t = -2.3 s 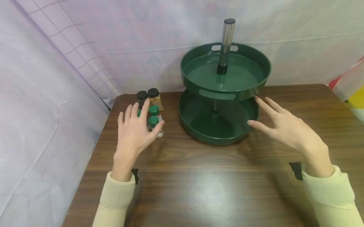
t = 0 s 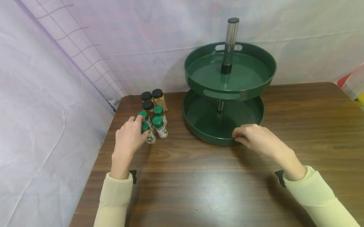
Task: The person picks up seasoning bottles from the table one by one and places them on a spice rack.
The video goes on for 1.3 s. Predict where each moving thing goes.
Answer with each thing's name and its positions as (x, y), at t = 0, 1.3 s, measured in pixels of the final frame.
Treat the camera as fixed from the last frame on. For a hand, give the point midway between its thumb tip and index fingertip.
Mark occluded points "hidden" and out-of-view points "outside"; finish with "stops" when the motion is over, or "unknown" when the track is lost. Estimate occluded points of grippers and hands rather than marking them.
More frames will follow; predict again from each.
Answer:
green-capped seasoning bottle: (148, 134) (145, 123)
left hand: (145, 126) (140, 114)

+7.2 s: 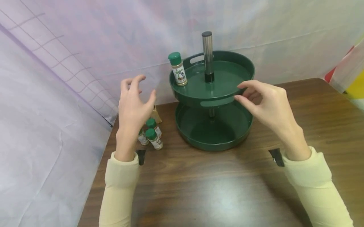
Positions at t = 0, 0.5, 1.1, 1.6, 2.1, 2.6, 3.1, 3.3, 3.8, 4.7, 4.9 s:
green-capped seasoning bottle: (143, 137) (143, 137) (143, 137) (143, 137) (140, 135) (143, 140) (141, 139) (138, 139) (133, 133) (139, 112) (140, 107)
left hand: (149, 83) (139, 102) (133, 114) (134, 123) (137, 126) (137, 133) (135, 132) (133, 131) (126, 124) (126, 101) (127, 95)

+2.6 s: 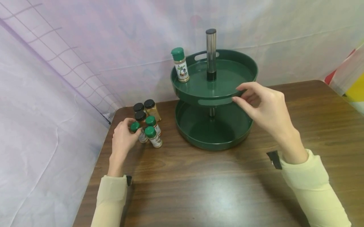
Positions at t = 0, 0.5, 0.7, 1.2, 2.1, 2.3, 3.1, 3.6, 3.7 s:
green-capped seasoning bottle: (140, 132) (138, 132) (136, 131) (130, 124) (135, 104) (136, 99) (148, 82) (160, 68) (164, 66)
left hand: (137, 125) (134, 124) (132, 123) (126, 115) (126, 93) (127, 87) (138, 66) (149, 52) (152, 51)

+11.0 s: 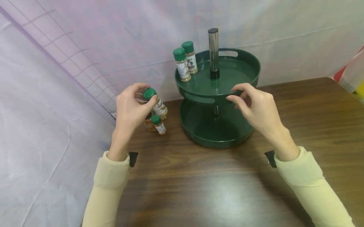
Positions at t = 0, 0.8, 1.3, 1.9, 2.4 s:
green-capped seasoning bottle: (156, 103) (156, 86) (160, 70) (173, 60) (179, 64)
left hand: (151, 92) (150, 72) (153, 53) (167, 45) (173, 48)

